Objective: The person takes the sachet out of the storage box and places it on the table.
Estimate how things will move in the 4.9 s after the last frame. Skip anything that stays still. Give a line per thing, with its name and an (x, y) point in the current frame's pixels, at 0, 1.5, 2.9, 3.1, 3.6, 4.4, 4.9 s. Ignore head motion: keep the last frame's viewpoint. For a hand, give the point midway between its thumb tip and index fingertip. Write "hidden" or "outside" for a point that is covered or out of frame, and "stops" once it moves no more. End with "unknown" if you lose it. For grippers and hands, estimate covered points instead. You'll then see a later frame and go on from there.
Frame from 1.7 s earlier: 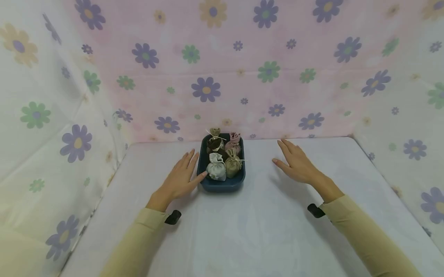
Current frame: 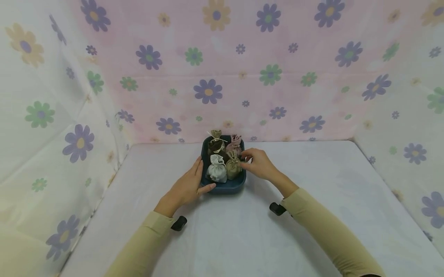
olive green drawstring sachet: (234, 167) (233, 167) (248, 152) (252, 150) (257, 144) stops
right hand: (234, 160) (232, 158) (247, 145) (250, 143) (255, 138) (260, 133) (258, 135)

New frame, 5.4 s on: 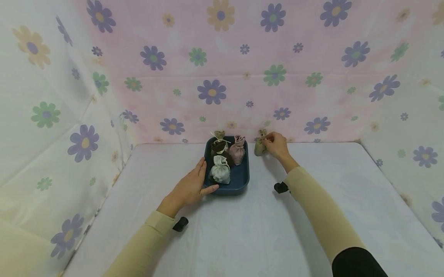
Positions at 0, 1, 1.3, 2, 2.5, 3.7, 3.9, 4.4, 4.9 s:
right hand: (261, 139) (267, 143) (265, 147) (256, 156) (248, 160) (223, 162) (219, 163) (216, 165) (217, 170)

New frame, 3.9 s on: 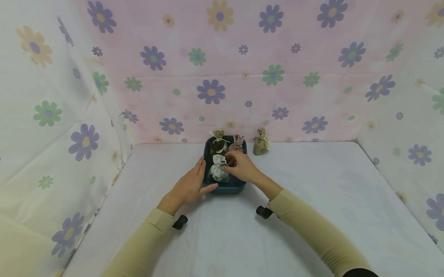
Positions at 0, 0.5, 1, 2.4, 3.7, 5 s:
pale blue-white drawstring sachet: (220, 171) (219, 170) (219, 170) (227, 163) (247, 155) (277, 152)
right hand: (218, 162) (215, 164) (216, 169) (226, 160) (246, 153) (274, 147)

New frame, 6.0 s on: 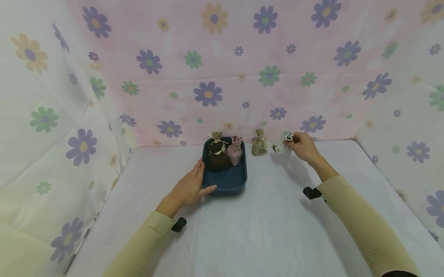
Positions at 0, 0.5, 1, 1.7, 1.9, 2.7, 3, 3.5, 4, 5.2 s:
right hand: (281, 142) (280, 139) (278, 138) (281, 141) (283, 143) (276, 148) (269, 151) (256, 153) (246, 155) (219, 154)

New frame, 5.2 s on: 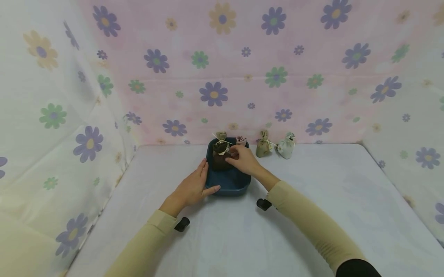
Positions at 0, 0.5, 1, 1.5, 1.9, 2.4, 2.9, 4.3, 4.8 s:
dark brown drawstring sachet: (221, 159) (220, 160) (221, 160) (221, 161) (225, 157) (234, 152) (252, 150) (287, 156) (289, 160)
right hand: (223, 154) (219, 154) (218, 158) (218, 156) (222, 153) (233, 147) (250, 144) (286, 151) (289, 155)

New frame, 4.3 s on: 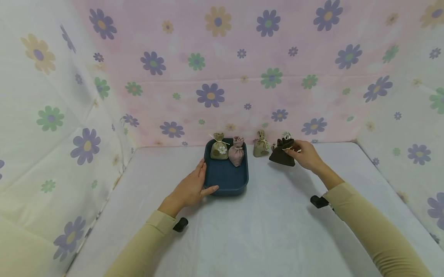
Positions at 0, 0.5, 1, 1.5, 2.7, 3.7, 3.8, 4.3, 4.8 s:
right hand: (283, 150) (285, 154) (287, 155) (290, 157) (262, 156) (243, 148) (241, 148) (232, 149) (228, 150)

